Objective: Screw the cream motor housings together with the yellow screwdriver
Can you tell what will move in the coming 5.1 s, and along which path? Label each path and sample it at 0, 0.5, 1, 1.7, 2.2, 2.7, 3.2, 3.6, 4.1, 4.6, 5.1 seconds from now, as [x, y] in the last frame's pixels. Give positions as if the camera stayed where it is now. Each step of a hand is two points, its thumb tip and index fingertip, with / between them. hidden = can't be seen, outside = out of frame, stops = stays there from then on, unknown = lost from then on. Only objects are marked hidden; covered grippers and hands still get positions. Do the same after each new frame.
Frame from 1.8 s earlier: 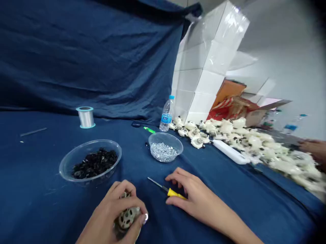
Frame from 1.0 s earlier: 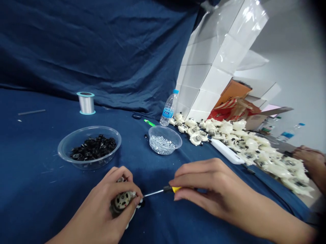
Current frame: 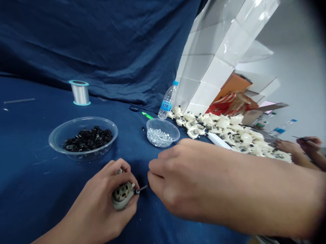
yellow screwdriver: [146, 186] [147, 186] [151, 180] [161, 179] [149, 177] [157, 173] [148, 179] [153, 171] [150, 174] [153, 174] [149, 178]
cream motor housing: [123, 195] [127, 199] [127, 198] [128, 200] [127, 199] [127, 199] [126, 200] [128, 199] [127, 199] stops
left hand: [133, 195]/[138, 193] [130, 205]/[135, 191] [129, 206]/[135, 194] [128, 205]/[136, 191] [127, 205]/[131, 194] [126, 206]/[135, 181] [127, 207]/[136, 180] [128, 208]/[135, 181] [127, 206]/[134, 178] [129, 207]/[137, 181] [131, 205]/[137, 183]
right hand: [164, 194]/[173, 200] [167, 189]/[173, 200] [159, 181]/[161, 187] [163, 192]/[158, 176] [156, 179]/[149, 171] [152, 169]/[165, 182] [154, 178]/[156, 178] [155, 172]/[164, 182] [151, 173]/[168, 181] [154, 171]/[169, 181] [155, 176]/[165, 182]

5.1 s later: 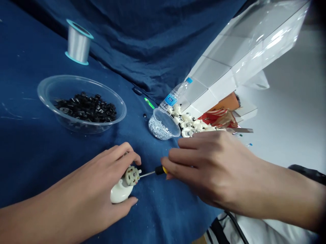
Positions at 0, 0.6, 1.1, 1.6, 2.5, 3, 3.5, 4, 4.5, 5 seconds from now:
yellow screwdriver: [165, 169] [166, 171] [167, 169] [168, 164] hidden hidden [169, 165] [169, 168] stops
cream motor housing: [125, 185] [125, 184] [125, 183] [125, 184] [130, 179] [128, 180] [126, 180] [124, 184] stops
left hand: [131, 191]/[140, 170] [129, 189]/[136, 171] [128, 188]/[137, 168] [128, 190]/[139, 167] [136, 200]/[143, 162] unknown
right hand: [175, 170]/[180, 177] [180, 171]/[179, 180] [181, 168]/[181, 178] [170, 172]/[165, 165] unknown

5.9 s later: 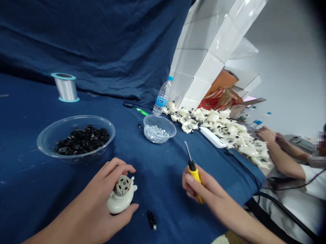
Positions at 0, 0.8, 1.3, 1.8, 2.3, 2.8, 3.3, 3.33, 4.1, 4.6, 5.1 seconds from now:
yellow screwdriver: [194, 172] [161, 163] [152, 163] [165, 159] [172, 169] [168, 174] [163, 175] [163, 175] [162, 176] [149, 175] [154, 170]
small black clip with screw: [152, 220] [139, 191] [134, 191] [134, 190] [132, 191] [131, 192] [132, 191] [132, 191] hidden hidden hidden
left hand: [130, 198]/[133, 174] [129, 201]/[135, 176] [129, 201]/[136, 176] [130, 200]/[133, 179] [131, 199]/[130, 181] [131, 199]/[130, 182] [131, 200]/[131, 180] [131, 200]/[131, 180] [131, 201]/[134, 175] [131, 200]/[132, 179] [131, 199]/[137, 174]
right hand: [185, 173]/[186, 183] [136, 193]/[157, 173] [127, 199]/[152, 173] [149, 165]/[157, 167] [172, 177]/[170, 168] [171, 178]/[163, 173] [168, 176]/[158, 174] [168, 176]/[159, 174] [171, 173]/[159, 173] [155, 175]/[156, 170] [157, 170]/[170, 176]

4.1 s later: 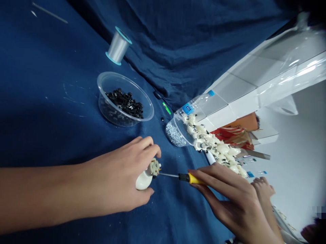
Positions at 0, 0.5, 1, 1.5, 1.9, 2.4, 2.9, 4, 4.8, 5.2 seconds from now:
yellow screwdriver: [190, 178] [189, 172] [187, 170] [186, 168] [186, 175] [190, 173] [185, 169] [185, 178] [185, 176] [186, 174]
left hand: [149, 185]/[160, 163] [149, 184]/[158, 165] [148, 182]/[160, 163] [149, 184]/[159, 165] [151, 187]/[162, 162] [150, 185]/[162, 157] [150, 186]/[162, 156] [155, 186]/[164, 156] [155, 185]/[163, 158] [154, 182]/[161, 161]
right hand: [199, 180]/[189, 174] [208, 177]/[194, 171] [194, 171]/[202, 183] [192, 169]/[193, 177] [203, 177]/[198, 186] [194, 180]/[191, 175] [181, 178]/[188, 178] [208, 188]/[186, 176] [202, 183]/[185, 172] unknown

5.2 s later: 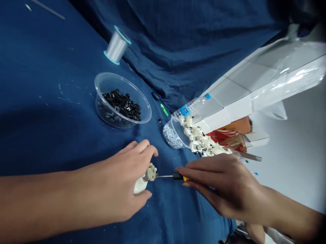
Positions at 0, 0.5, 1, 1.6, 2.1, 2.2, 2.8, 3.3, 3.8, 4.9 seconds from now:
yellow screwdriver: [182, 178] [183, 176] [185, 175] [185, 176] [181, 176] [182, 175] [181, 172] [179, 178] [184, 175] [196, 170]
cream motor housing: [145, 180] [144, 181] [145, 179] [142, 182] [141, 181] [142, 181] [141, 181] [141, 180] [142, 181] [155, 174]
left hand: [149, 185]/[157, 164] [148, 187]/[158, 164] [149, 186]/[158, 160] [143, 198]/[159, 160] [138, 192]/[145, 175] [140, 192]/[145, 176] [142, 192]/[147, 172] [141, 195]/[146, 173] [142, 194]/[148, 176] [182, 196]/[157, 165]

